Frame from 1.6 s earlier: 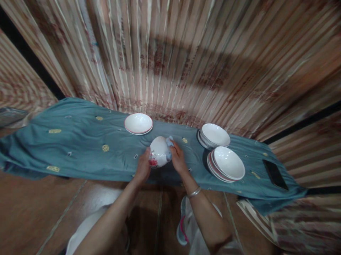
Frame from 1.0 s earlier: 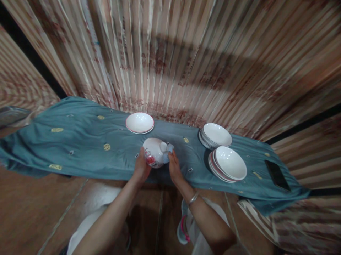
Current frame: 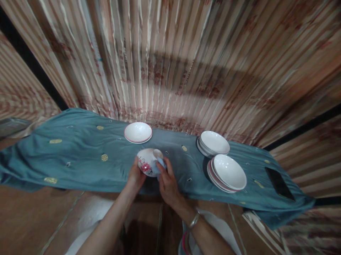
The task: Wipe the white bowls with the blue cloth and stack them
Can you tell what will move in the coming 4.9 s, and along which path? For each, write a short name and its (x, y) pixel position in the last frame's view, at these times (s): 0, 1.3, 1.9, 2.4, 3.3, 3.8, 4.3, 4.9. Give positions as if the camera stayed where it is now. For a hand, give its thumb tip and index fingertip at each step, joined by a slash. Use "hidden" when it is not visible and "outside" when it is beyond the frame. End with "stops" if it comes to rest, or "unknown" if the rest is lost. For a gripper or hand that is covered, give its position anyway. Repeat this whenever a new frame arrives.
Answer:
white bowl with red flower pattern: (150, 161) (156, 160) (155, 161) (153, 161) (156, 160) (161, 159) (157, 160) (155, 159)
light blue cloth: (158, 166) (167, 154) (167, 161) (168, 160) (167, 166) (168, 155) (169, 162) (165, 168)
left hand: (138, 157)/(146, 152) (149, 155)/(153, 160) (147, 152)/(151, 157) (142, 151)/(148, 154) (147, 149)/(151, 155) (156, 152)/(155, 163) (148, 152)/(152, 159) (146, 152)/(152, 154)
right hand: (161, 174)/(157, 161) (163, 164)/(159, 154) (169, 162)/(168, 154) (172, 166)/(169, 155) (169, 164)/(164, 162) (173, 161)/(165, 155) (172, 162)/(168, 157) (156, 185)/(164, 168)

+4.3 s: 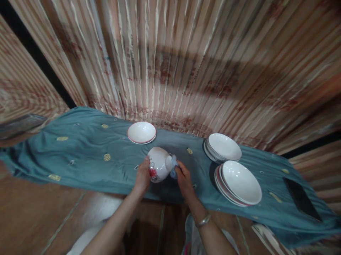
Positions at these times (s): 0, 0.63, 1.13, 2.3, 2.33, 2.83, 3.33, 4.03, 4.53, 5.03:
white bowl with red flower pattern: (159, 164) (157, 162) (162, 166) (159, 166) (159, 166) (157, 163) (169, 165) (173, 170) (161, 168) (158, 165)
light blue cloth: (173, 165) (168, 172) (173, 164) (174, 169) (173, 169) (167, 169) (176, 165) (181, 151) (175, 159) (176, 164)
left hand: (150, 155)/(154, 162) (148, 154)/(154, 157) (160, 161)/(159, 169) (149, 160)/(156, 157) (148, 161)/(156, 157) (151, 159)/(158, 159) (164, 166)/(168, 172) (168, 165)/(166, 180) (148, 159)/(155, 156) (146, 160)/(151, 153)
right hand: (175, 166)/(171, 160) (158, 189)/(167, 172) (169, 175)/(168, 160) (169, 172)/(172, 162) (167, 174)/(172, 163) (162, 181)/(160, 167) (168, 178)/(171, 162) (183, 155)/(176, 149) (176, 157)/(169, 153) (168, 172)/(175, 161)

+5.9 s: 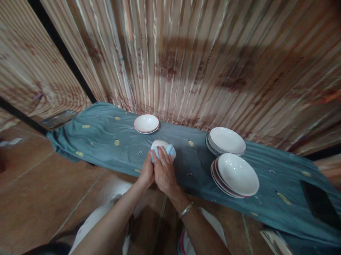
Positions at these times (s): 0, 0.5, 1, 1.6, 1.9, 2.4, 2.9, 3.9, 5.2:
white bowl with red flower pattern: (161, 150) (168, 154) (169, 152) (162, 155) (161, 156) (162, 155) (166, 148) (161, 155) (154, 150)
light blue cloth: (165, 152) (178, 147) (180, 153) (173, 147) (169, 149) (172, 149) (166, 145) (175, 146) (164, 152)
left hand: (151, 152)/(159, 148) (161, 145)/(164, 158) (162, 144)/(163, 155) (152, 147)/(160, 145) (152, 147)/(160, 146) (153, 147)/(160, 147) (155, 145)/(160, 149) (151, 144)/(157, 148) (145, 147)/(153, 144)
right hand: (155, 163)/(150, 151) (173, 156)/(171, 144) (182, 148)/(179, 144) (173, 152)/(172, 145) (170, 158)/(165, 151) (173, 157)/(167, 150) (160, 156)/(155, 145) (177, 146)/(173, 143) (152, 161)/(157, 146)

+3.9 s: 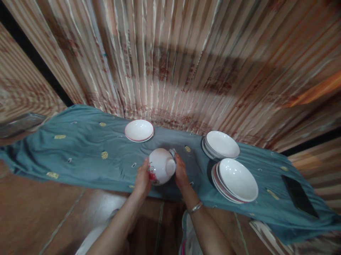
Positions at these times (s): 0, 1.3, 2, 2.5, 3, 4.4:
white bowl with red flower pattern: (161, 166) (151, 160) (151, 164) (157, 164) (155, 164) hidden
light blue cloth: (173, 154) (164, 163) (164, 158) (168, 153) (169, 159) (167, 161)
left hand: (149, 155)/(155, 159) (140, 158)/(149, 154) (145, 153)/(150, 162) (149, 157)/(152, 167) (145, 154)/(150, 163) unknown
right hand: (176, 154)/(170, 150) (151, 174)/(156, 158) (158, 169)/(156, 154) (169, 155)/(164, 148) (169, 163)/(168, 153) (165, 170)/(164, 156)

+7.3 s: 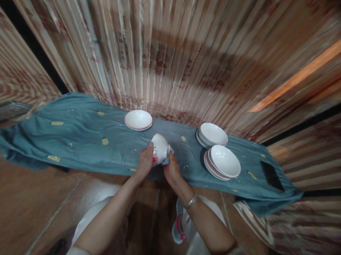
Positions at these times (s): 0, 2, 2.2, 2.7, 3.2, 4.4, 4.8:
light blue cloth: (168, 157) (176, 164) (184, 150) (166, 158) (166, 145) (169, 148) (163, 140)
left hand: (154, 142)/(154, 155) (156, 153)/(150, 145) (156, 155)/(154, 150) (156, 157)/(154, 149) (156, 157)/(152, 146) stops
right hand: (170, 149)/(162, 146) (175, 154)/(176, 163) (182, 149)/(181, 147) (165, 159)/(165, 163) (168, 147)/(165, 145) (172, 148)/(168, 149) (166, 145)/(161, 138)

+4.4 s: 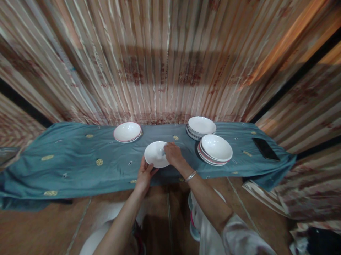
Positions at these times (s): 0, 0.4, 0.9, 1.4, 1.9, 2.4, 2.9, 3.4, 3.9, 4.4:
white bowl with red flower pattern: (158, 154) (157, 155) (159, 153) (158, 154) (164, 155) (165, 156) (160, 154) (162, 153) (163, 154) (159, 155)
light blue cloth: (164, 151) (156, 146) (154, 159) (167, 158) (172, 143) (153, 147) (151, 167) (170, 165) (175, 152) (176, 149)
left hand: (154, 162)/(147, 153) (154, 162)/(148, 153) (154, 162)/(148, 153) (154, 163)/(149, 153) (160, 164)/(150, 152) (161, 164)/(152, 153) (157, 171)/(148, 154) (157, 162)/(148, 151) (158, 162)/(149, 151) (153, 165)/(144, 154)
right hand: (166, 150)/(163, 152) (160, 149)/(154, 144) (154, 162)/(151, 161) (165, 152)/(170, 157) (174, 143)/(171, 145) (156, 149)/(149, 146) (156, 166)/(149, 166) (172, 170)/(165, 173) (177, 154)/(172, 153) (177, 145)/(176, 149)

